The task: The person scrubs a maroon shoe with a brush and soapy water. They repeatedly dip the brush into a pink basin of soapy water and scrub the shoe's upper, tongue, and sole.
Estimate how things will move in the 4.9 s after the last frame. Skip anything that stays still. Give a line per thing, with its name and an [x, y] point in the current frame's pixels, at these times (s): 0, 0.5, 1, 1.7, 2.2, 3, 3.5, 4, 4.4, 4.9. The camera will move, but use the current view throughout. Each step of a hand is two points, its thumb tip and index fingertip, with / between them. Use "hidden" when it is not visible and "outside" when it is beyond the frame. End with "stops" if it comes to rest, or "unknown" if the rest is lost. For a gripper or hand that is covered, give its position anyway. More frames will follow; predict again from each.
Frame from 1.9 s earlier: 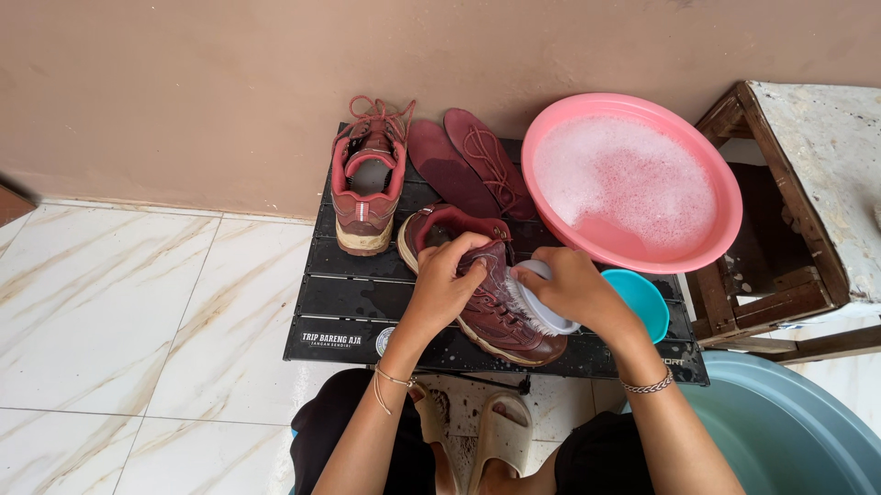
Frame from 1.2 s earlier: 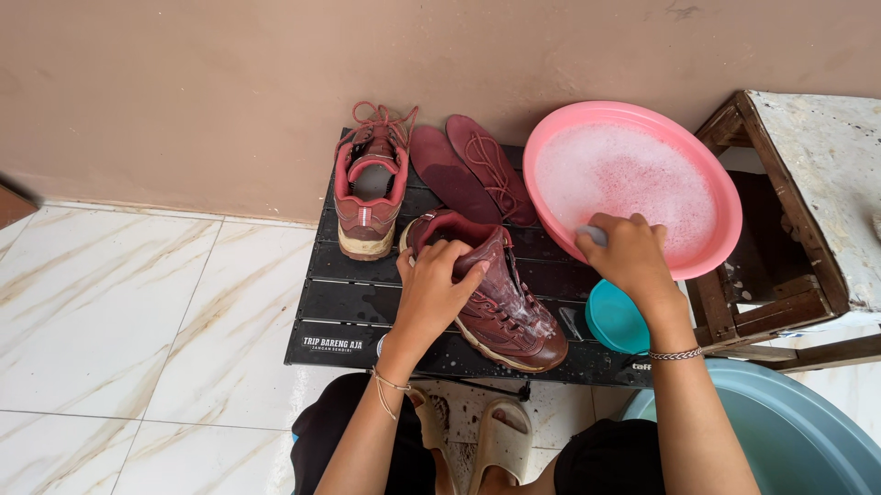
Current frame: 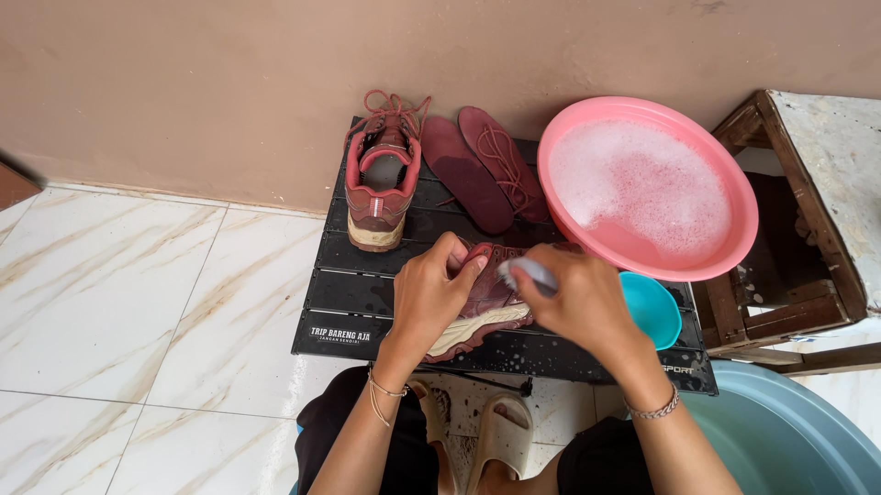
maroon sneaker without laces: [485, 296] [485, 276] [489, 277] [489, 275] [488, 273] [488, 278] [495, 274] [491, 278] [493, 280] [499, 281]
pale scrub brush with handle: [529, 275] [523, 271] [498, 316] [486, 321] [498, 306] [509, 288] [506, 299] [514, 284] [522, 263] [537, 247]
left hand: [484, 262]/[465, 268] [477, 255]/[463, 262] [483, 259]/[466, 260] [479, 258]/[475, 270] [479, 262]/[478, 273] [480, 260]/[483, 274] [477, 260]/[487, 269] [472, 252]/[485, 251] [479, 256]/[493, 254] [492, 260]/[495, 278]
right hand: [517, 272]/[522, 269] [510, 278]/[516, 270] [484, 326]/[485, 324] [473, 327]/[469, 326] [486, 314]/[484, 317] [490, 296]/[494, 294] [491, 305]/[495, 311] [494, 296]/[498, 295] [503, 268]/[510, 266] [520, 251]/[527, 250]

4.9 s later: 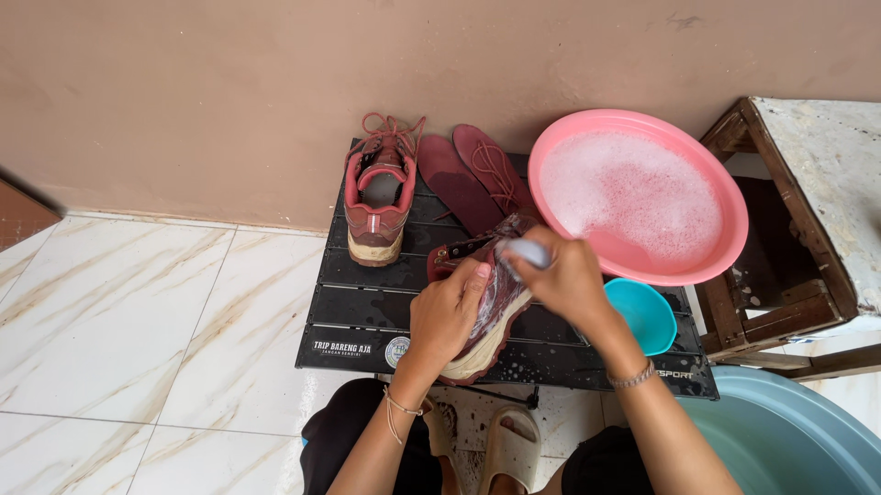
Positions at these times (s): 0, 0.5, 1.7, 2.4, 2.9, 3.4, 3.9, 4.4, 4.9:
pale scrub brush with handle: [526, 254] [517, 289] [604, 227] [516, 283] [537, 268] [534, 266] [561, 258] [582, 257] [542, 277]
left hand: [482, 268]/[487, 286] [474, 267]/[472, 277] [500, 304]/[504, 298] [482, 286]/[480, 279] [479, 292]/[482, 281] [478, 295]/[485, 285] [480, 323]/[473, 311] [461, 333]/[440, 323] [480, 301]/[442, 311]
right hand: [510, 259]/[517, 258] [502, 288]/[508, 287] [587, 227]/[592, 223] [500, 272]/[512, 278] [526, 265]/[534, 265] [522, 269]/[533, 266] [545, 256]/[563, 249] [574, 236]/[582, 243] [533, 277]/[538, 275]

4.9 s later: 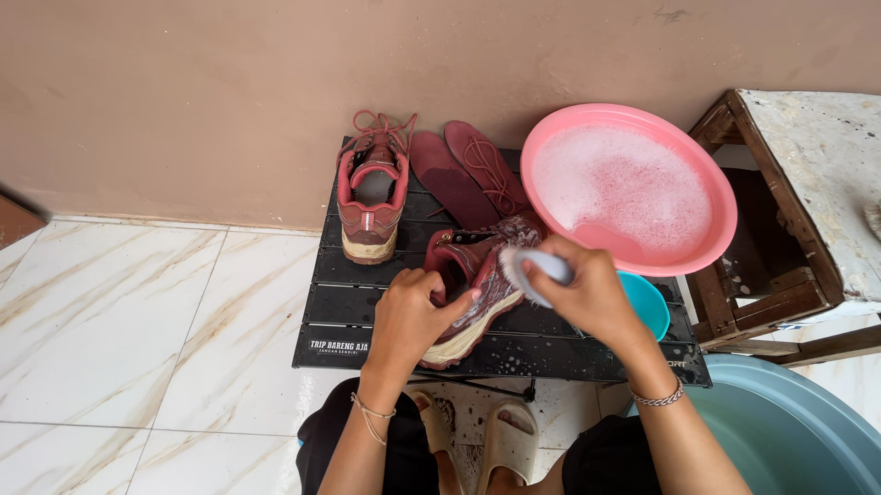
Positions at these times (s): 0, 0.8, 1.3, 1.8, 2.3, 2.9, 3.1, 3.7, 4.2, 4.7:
maroon sneaker without laces: [478, 286] [462, 271] [464, 270] [473, 271] [489, 277] stops
pale scrub brush with handle: [535, 271] [487, 286] [481, 312] [518, 288] [538, 313] [504, 320] [500, 330] [485, 342] [504, 328] [500, 334]
left hand: [474, 297]/[437, 307] [413, 261]/[427, 290] [419, 257]/[426, 294] [450, 270]/[442, 298] [484, 304]/[465, 319] [472, 354]/[472, 327] [472, 355]/[473, 328] [477, 358]/[471, 328] stops
right hand: [527, 272]/[531, 269] [477, 308]/[477, 313] [478, 354]/[477, 360] [512, 322]/[515, 322] [529, 324]/[521, 321] [496, 325]/[507, 328] [496, 340]/[506, 338] [477, 353]/[486, 354] [500, 333]/[507, 327] [496, 343]/[500, 346]

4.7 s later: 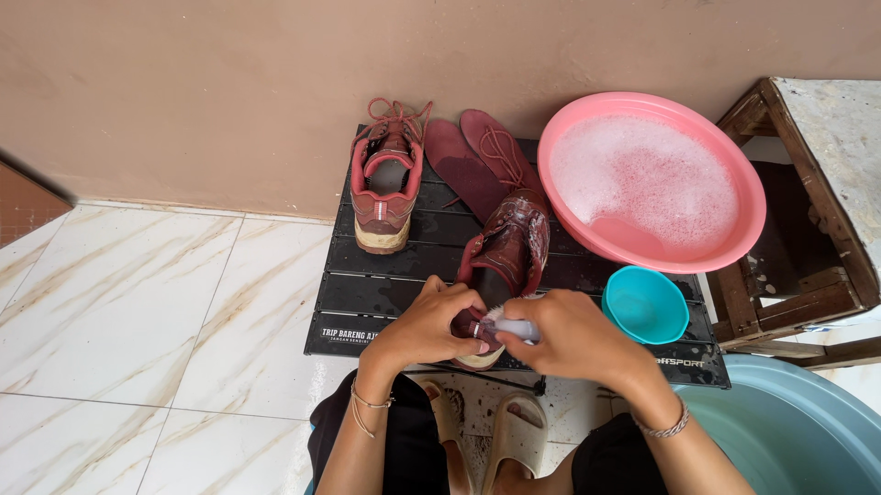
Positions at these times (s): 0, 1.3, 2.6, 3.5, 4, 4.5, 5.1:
maroon sneaker without laces: [504, 267] [484, 263] [477, 255] [497, 255] stops
pale scrub brush with handle: [512, 326] [516, 322] [587, 247] [515, 300] [500, 323] [519, 314] [512, 325]
left hand: [486, 355]/[485, 321] [437, 265]/[470, 293] [445, 250]/[477, 273] [487, 298]/[490, 312] [483, 306]/[494, 307] stops
right hand: [508, 336]/[512, 338] [495, 338]/[518, 351] [575, 256]/[591, 252] [501, 304]/[521, 301] [484, 328]/[504, 329] [510, 321]/[528, 314] [505, 343]/[514, 335]

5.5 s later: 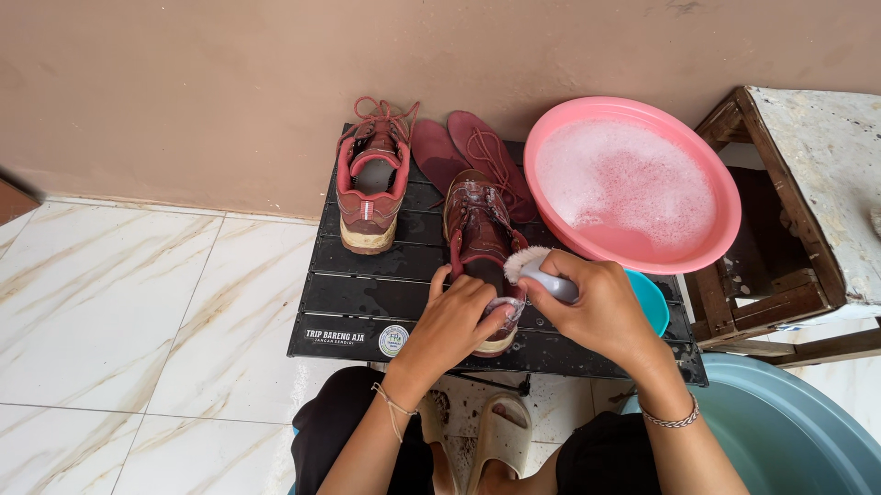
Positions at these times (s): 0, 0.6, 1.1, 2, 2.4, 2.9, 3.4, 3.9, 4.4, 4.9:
maroon sneaker without laces: [483, 254] [478, 253] [478, 254] [466, 252] [480, 260] [475, 262] [473, 256] [484, 260] [465, 253] [466, 255]
pale scrub brush with handle: [541, 276] [519, 303] [513, 322] [512, 310] [517, 321] [526, 311] [514, 321] [535, 312] [536, 306] [512, 335]
left hand: [509, 309]/[491, 311] [482, 246]/[471, 286] [479, 241]/[467, 284] [439, 236]/[441, 285] [455, 243]/[453, 288] [449, 242]/[446, 280] [434, 233]/[418, 273] [458, 240]/[449, 282] [476, 243]/[467, 283] [470, 239]/[461, 282]
right hand: [527, 282]/[548, 296] [479, 325]/[496, 330] [483, 346]/[496, 347] [481, 328]/[503, 340] [495, 343]/[521, 348] [502, 328]/[527, 331] [484, 352]/[513, 357] [510, 327]/[524, 324] [510, 322]/[521, 314] [496, 367]/[501, 357]

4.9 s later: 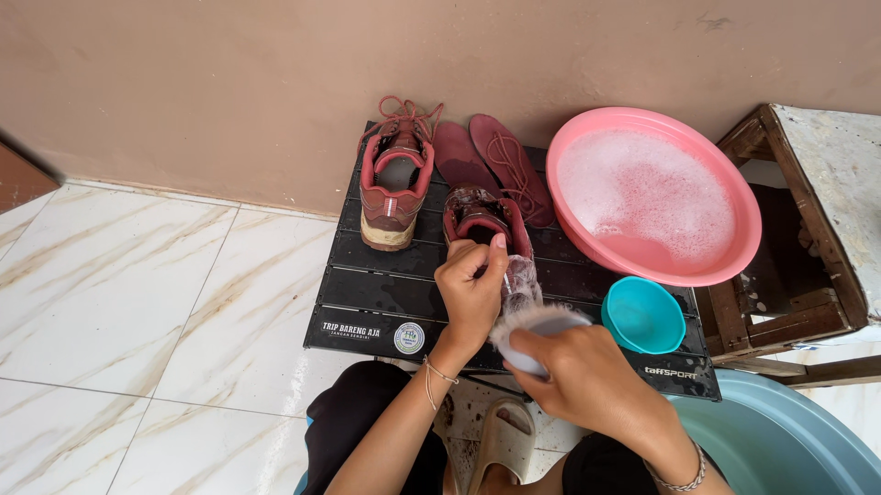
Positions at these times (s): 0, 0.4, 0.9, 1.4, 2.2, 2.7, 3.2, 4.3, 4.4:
maroon sneaker without laces: [494, 254] [495, 256] [505, 258] [501, 269] [484, 267] [497, 272] [493, 280] [487, 278] [489, 272]
pale scrub brush with handle: [535, 337] [541, 337] [554, 307] [547, 306] [522, 293] [518, 316] [529, 290] [552, 273] [551, 271]
left hand: [499, 239]/[488, 281] [484, 234]/[479, 276] [486, 244]/[473, 283] [464, 244]/[466, 276] [418, 244]/[444, 274] [439, 246]/[445, 281] [458, 258]/[446, 284] [500, 317]/[491, 308] [498, 299]/[485, 297]
right hand: [518, 368]/[523, 359] [532, 370]/[531, 361] [534, 339]/[540, 336] [526, 322]/[538, 326] [491, 329]/[506, 333] [499, 332]/[521, 342] [513, 298]/[529, 304] [542, 280]/[555, 285] [542, 279]/[552, 283]

